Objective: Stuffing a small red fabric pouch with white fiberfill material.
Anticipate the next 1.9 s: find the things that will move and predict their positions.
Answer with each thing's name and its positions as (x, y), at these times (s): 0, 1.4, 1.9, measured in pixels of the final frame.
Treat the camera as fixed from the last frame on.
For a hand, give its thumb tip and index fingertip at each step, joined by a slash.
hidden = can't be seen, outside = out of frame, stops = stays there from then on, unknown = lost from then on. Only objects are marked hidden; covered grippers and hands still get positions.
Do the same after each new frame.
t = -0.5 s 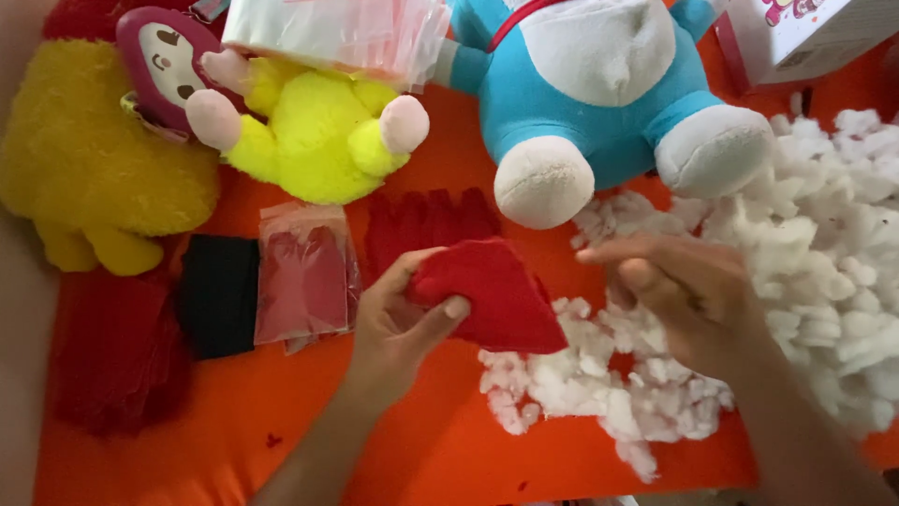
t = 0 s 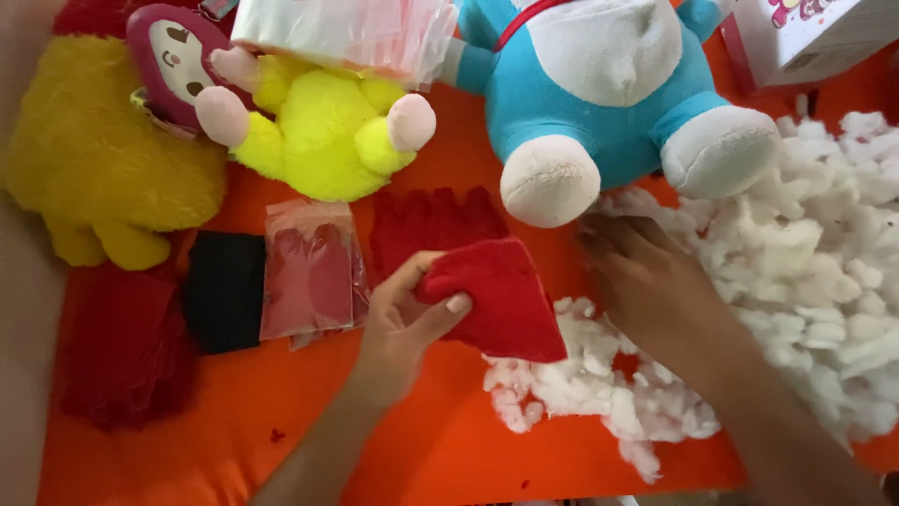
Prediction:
small red fabric pouch: (494, 299) (507, 308) (512, 324)
left hand: (464, 295)/(469, 271) (499, 317)/(483, 259) (504, 328)/(494, 316)
right hand: (609, 269)/(572, 242) (577, 287)/(567, 264) (576, 293)/(561, 272)

